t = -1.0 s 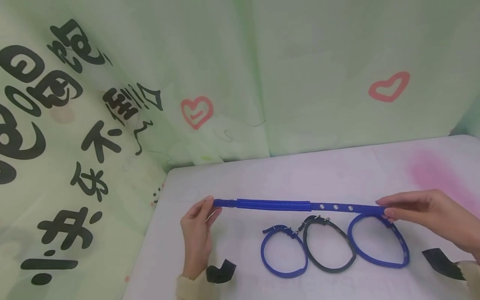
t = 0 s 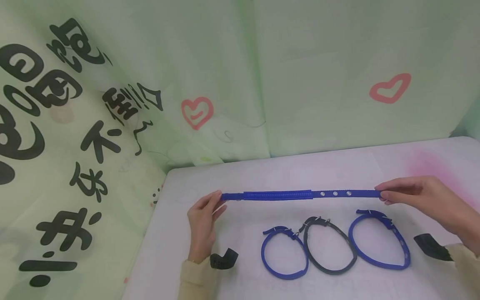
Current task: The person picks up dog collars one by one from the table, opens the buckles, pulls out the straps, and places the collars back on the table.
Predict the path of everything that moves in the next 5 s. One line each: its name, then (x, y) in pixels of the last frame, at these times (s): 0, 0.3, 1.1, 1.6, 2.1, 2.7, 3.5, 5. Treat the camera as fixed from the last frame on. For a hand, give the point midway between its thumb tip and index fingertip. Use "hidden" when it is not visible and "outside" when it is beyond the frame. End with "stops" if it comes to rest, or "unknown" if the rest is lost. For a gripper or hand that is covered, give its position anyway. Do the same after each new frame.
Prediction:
blue dog collar: (297, 195) (297, 188) (295, 172) (294, 171) (296, 174) stops
left hand: (227, 191) (228, 185) (234, 173) (239, 171) (245, 171) (246, 172) (246, 169) (250, 187)
right hand: (381, 191) (376, 182) (363, 164) (357, 161) (357, 166) (357, 165) (355, 161) (332, 179)

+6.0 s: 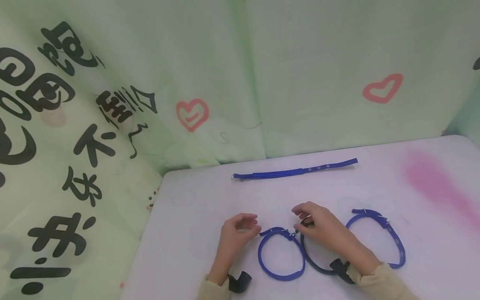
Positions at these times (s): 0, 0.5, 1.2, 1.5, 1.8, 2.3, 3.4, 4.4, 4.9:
blue dog collar: (281, 277) (281, 277) (281, 277) (280, 273) (281, 270) (289, 269) (301, 262) (310, 268) (312, 272)
left hand: (265, 219) (272, 228) (272, 232) (270, 229) (270, 226) (273, 222) (287, 217) (297, 221) (296, 222)
right hand: (298, 218) (292, 233) (291, 235) (290, 231) (292, 228) (297, 223) (307, 213) (300, 214) (303, 209)

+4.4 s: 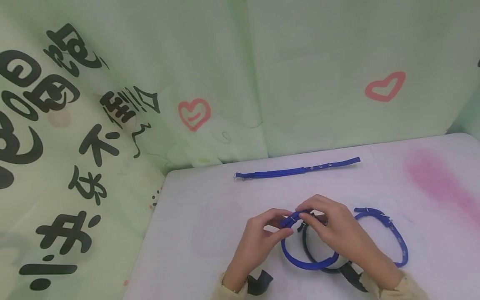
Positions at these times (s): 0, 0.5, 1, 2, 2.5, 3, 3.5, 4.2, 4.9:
left hand: (298, 220) (298, 221) (297, 222) (297, 224) (296, 224) (293, 221) (294, 217) (303, 216) (309, 225)

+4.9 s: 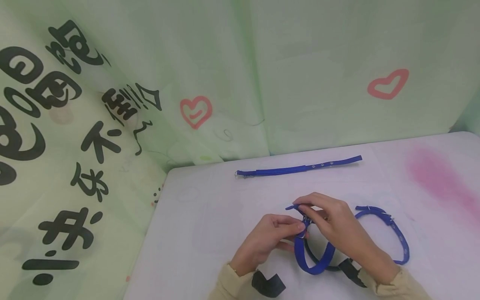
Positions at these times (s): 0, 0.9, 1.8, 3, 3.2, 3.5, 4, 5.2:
blue dog collar: (315, 270) (303, 252) (302, 254) (301, 259) (303, 262) (304, 264) (304, 258) (312, 254)
left hand: (310, 224) (307, 218) (307, 219) (308, 217) (309, 219) (308, 219) (307, 221) (298, 212)
right hand: (302, 206) (309, 209) (307, 211) (306, 207) (306, 208) (306, 207) (305, 210) (315, 207)

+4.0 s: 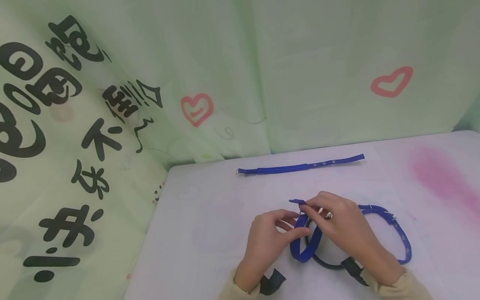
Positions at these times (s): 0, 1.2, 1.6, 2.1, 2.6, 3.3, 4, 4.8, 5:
blue dog collar: (305, 257) (313, 254) (315, 255) (314, 253) (312, 252) (312, 248) (316, 262) (317, 277) (318, 279)
left hand: (309, 220) (299, 211) (297, 210) (292, 208) (284, 205) (279, 203) (283, 205) (285, 203) (286, 201)
right hand: (307, 209) (317, 206) (318, 208) (324, 207) (328, 208) (337, 209) (340, 196) (291, 221) (288, 225)

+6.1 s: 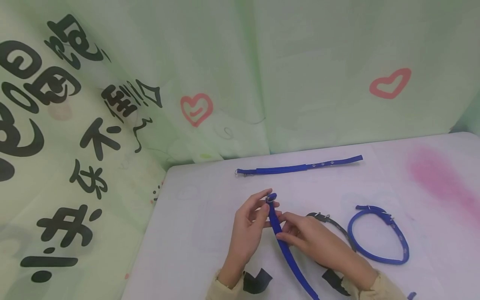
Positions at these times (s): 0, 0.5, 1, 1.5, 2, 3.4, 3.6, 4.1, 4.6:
blue dog collar: (306, 285) (309, 283) (311, 284) (312, 284) (313, 283) (332, 249) (329, 240) (318, 217) (313, 210)
left hand: (277, 196) (280, 200) (283, 203) (280, 201) (279, 202) (257, 193) (251, 192) (244, 193) (235, 192)
right hand: (281, 226) (284, 231) (288, 234) (291, 234) (290, 234) (295, 222) (301, 221) (318, 215) (336, 212)

